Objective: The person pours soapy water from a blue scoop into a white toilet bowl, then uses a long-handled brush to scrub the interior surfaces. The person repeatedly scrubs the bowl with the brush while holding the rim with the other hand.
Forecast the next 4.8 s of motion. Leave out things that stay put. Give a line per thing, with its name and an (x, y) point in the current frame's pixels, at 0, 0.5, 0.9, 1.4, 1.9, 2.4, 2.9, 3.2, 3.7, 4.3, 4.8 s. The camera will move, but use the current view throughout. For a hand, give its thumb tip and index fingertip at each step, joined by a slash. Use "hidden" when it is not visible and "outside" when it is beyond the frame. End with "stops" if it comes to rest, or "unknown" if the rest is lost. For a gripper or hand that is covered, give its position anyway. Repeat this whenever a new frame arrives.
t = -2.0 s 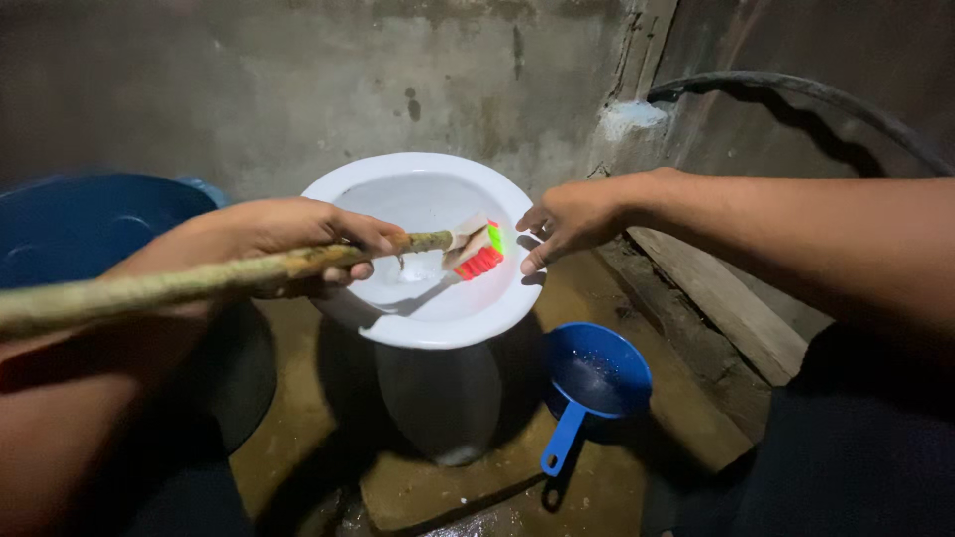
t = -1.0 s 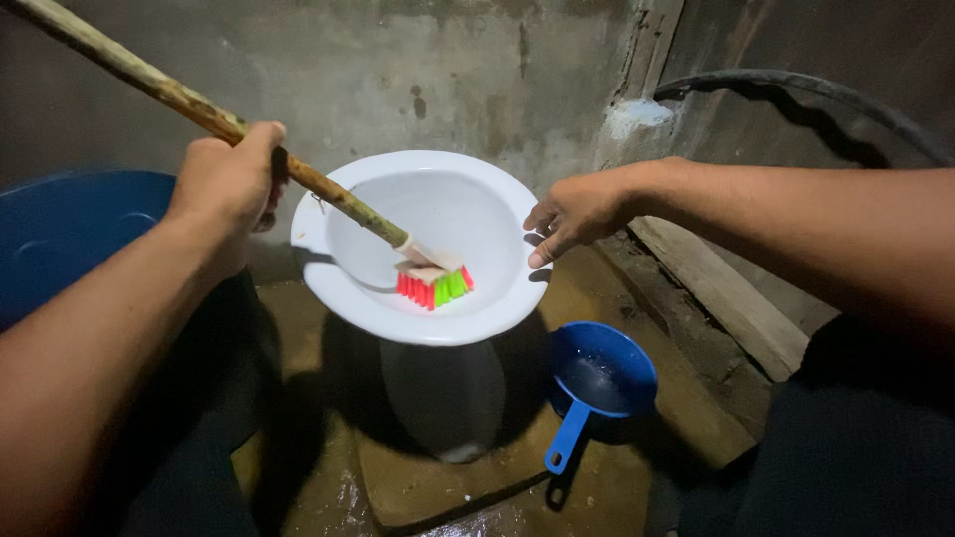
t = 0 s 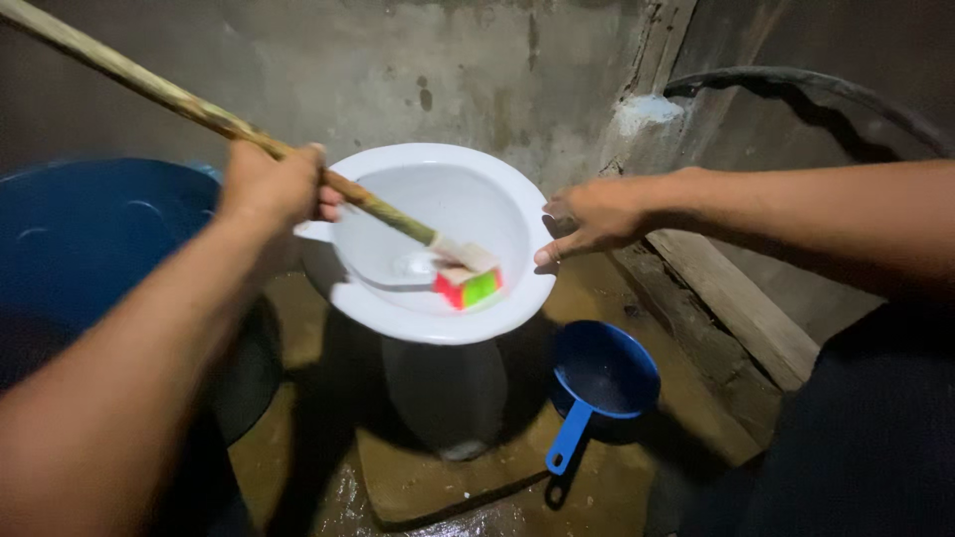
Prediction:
long wooden-handled brush with red and green bristles: (331, 180) (342, 182) (343, 176) (335, 176) (359, 170) (341, 174) (344, 162) (289, 162) (319, 160) (297, 156) (292, 151)
left hand: (312, 151)/(310, 169) (331, 153)/(331, 175) (327, 145)/(308, 160) (329, 148)/(327, 170) (351, 140)/(316, 143) (332, 142)/(294, 139) (333, 125)/(291, 111) (265, 128)/(229, 121) (306, 122)/(294, 132) (280, 120)/(279, 132) (290, 122)/(291, 136)
right hand: (540, 266)/(552, 211) (544, 284)/(566, 248) (551, 284)/(554, 220) (551, 283)/(555, 228) (551, 286)/(553, 221) (553, 286)/(559, 237) (554, 288)/(557, 230) (552, 288)/(553, 223) (554, 285)/(551, 231) (551, 285)/(549, 221) (553, 287)/(564, 238)

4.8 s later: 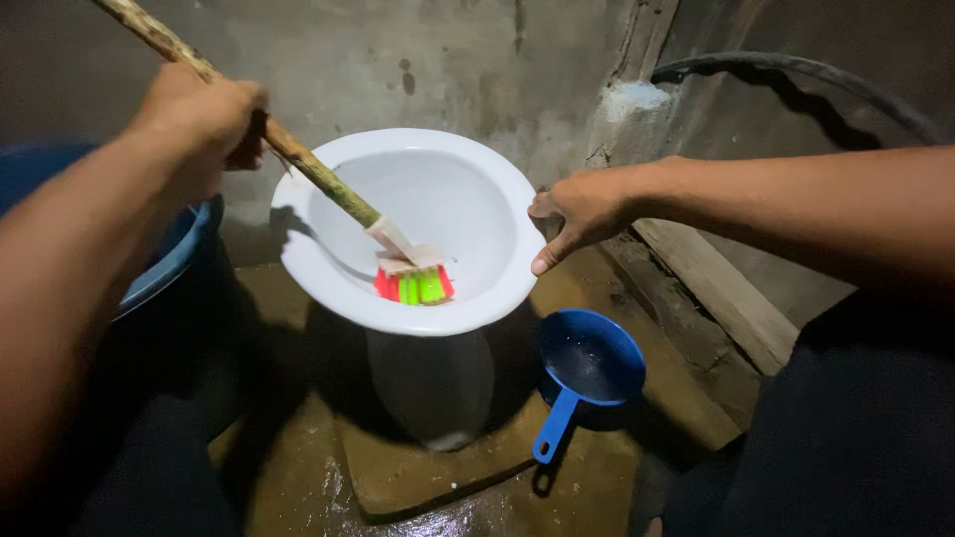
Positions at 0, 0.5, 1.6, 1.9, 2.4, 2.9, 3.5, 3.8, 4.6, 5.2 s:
long wooden-handled brush with red and green bristles: (272, 133) (289, 133) (324, 151) (298, 153) (295, 151) (307, 149) (338, 149) (314, 154) (305, 149) (329, 159)
left hand: (269, 102)/(270, 117) (284, 104)/(283, 117) (305, 121)/(301, 136) (284, 117)/(256, 113) (280, 122)/(262, 124) (294, 115)/(260, 105) (319, 114)/(301, 124) (301, 118)/(257, 109) (287, 120)/(270, 122) (306, 129)/(298, 141)
right hand: (542, 277)/(554, 228) (545, 276)/(553, 229) (539, 272)/(541, 214) (537, 273)/(542, 224) (537, 275)/(542, 219) (536, 272)/(540, 225) (535, 274)/(555, 250) (536, 273)/(551, 248) (537, 274)/(551, 235) (541, 276)/(542, 220)

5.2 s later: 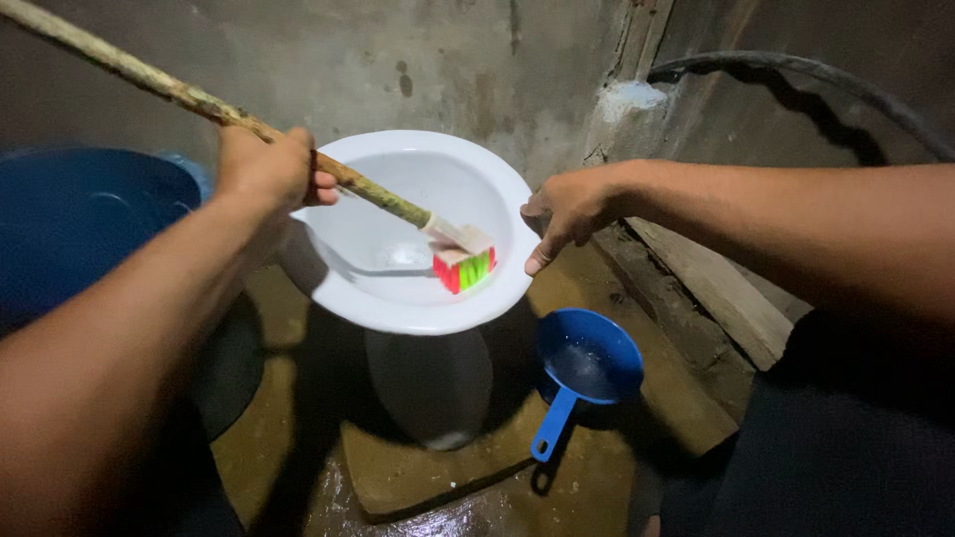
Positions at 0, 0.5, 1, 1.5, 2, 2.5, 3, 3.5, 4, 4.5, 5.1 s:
long wooden-handled brush with red and green bristles: (319, 161) (313, 156) (310, 151) (326, 154) (340, 163) (313, 147) (258, 128) (272, 122) (283, 129) (293, 128) (336, 162)
left hand: (295, 131)/(288, 144) (295, 129)/(298, 147) (295, 113)/(305, 140) (310, 126)/(315, 141) (332, 136)/(334, 146) (303, 115)/(305, 125) (247, 89)/(258, 110) (259, 75)/(271, 97) (276, 94)/(284, 111) (280, 85)/(289, 106) (321, 139)/(333, 152)

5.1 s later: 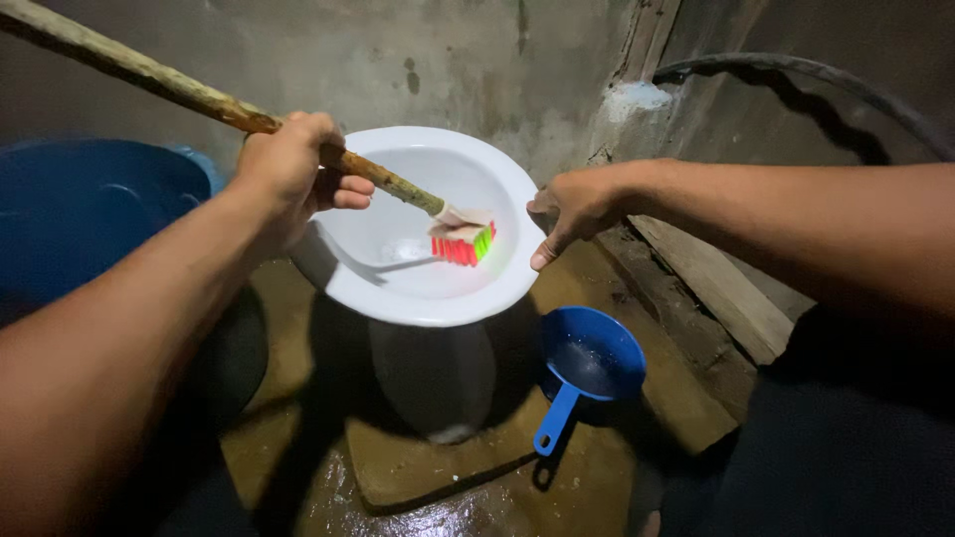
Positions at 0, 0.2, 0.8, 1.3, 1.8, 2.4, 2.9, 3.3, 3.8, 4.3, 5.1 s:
long wooden-handled brush with red and green bristles: (343, 158) (283, 132) (310, 144) (344, 163) (339, 164) (290, 138) (301, 148) (350, 156) (341, 155) (347, 144) (332, 159)
left hand: (329, 135)/(340, 148) (277, 104)/(285, 117) (301, 116)/(307, 127) (323, 136)/(338, 150) (329, 142)/(348, 154) (286, 116)/(311, 135) (296, 124)/(320, 141) (349, 138)/(342, 142) (337, 131)/(346, 152) (342, 116)/(348, 134) (348, 158)/(350, 163)

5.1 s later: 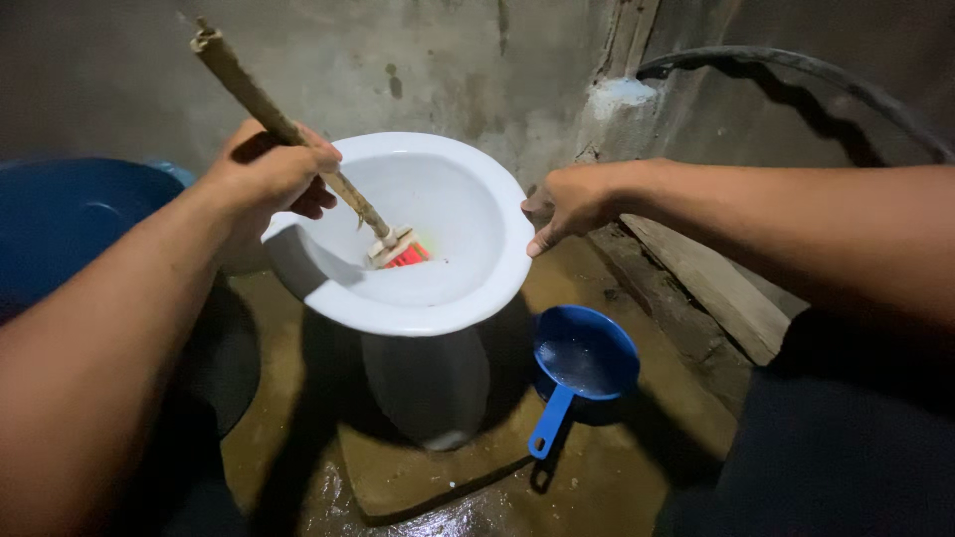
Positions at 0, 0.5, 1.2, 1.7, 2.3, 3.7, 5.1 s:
long wooden-handled brush with red and green bristles: (321, 164) (340, 148) (346, 157) (324, 156) (330, 140) (343, 149) (338, 163)
left hand: (337, 163)/(339, 167) (346, 135)/(358, 141) (329, 109)/(347, 155) (358, 137)/(346, 166) (331, 94)/(317, 105) (347, 110)/(352, 136) (345, 129)/(351, 152)
right hand: (537, 257)/(536, 213) (535, 261)/(536, 206) (537, 263)/(537, 211) (537, 263)/(537, 211) (537, 264)/(536, 208) (537, 266)/(535, 222) (516, 234)/(537, 235)

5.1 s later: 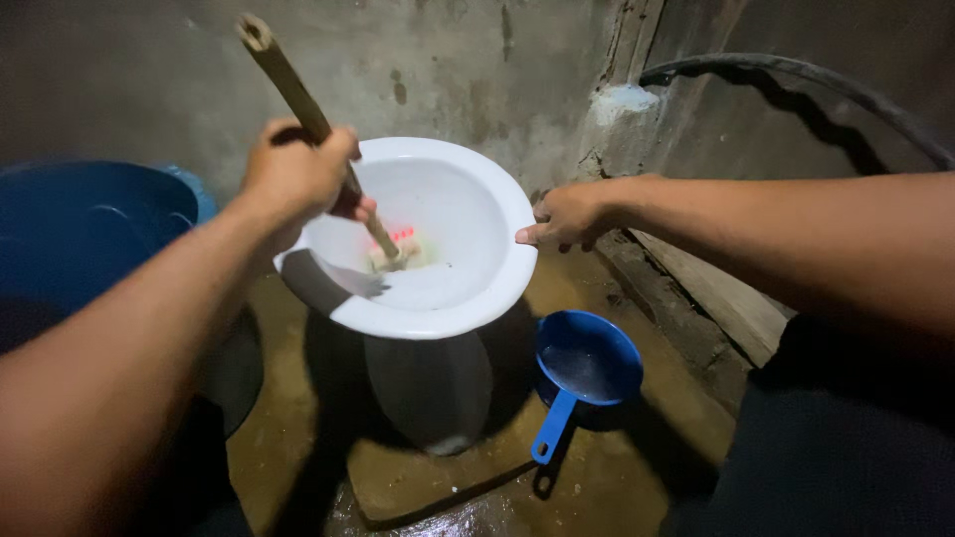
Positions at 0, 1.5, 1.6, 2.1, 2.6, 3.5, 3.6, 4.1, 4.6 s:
long wooden-handled brush with red and green bristles: (342, 167) (421, 147) (430, 149) (441, 104) (435, 131) (433, 137) (434, 127) (435, 115) (430, 107)
left hand: (349, 134)/(354, 157) (417, 136)/(439, 132) (410, 149)/(431, 136) (337, 274)/(300, 255) (339, 284)/(326, 239) (344, 309)/(328, 246) (342, 307)/(328, 245) (338, 304)/(303, 214) (338, 303)/(278, 244)
right hand: (518, 238)/(539, 239) (423, 118)/(421, 84) (421, 128)/(423, 120) (442, 51)/(449, 49) (430, 112)/(432, 97) (430, 112)/(432, 102) (427, 97)/(427, 86) (427, 96)/(430, 81) (418, 94)/(422, 81)

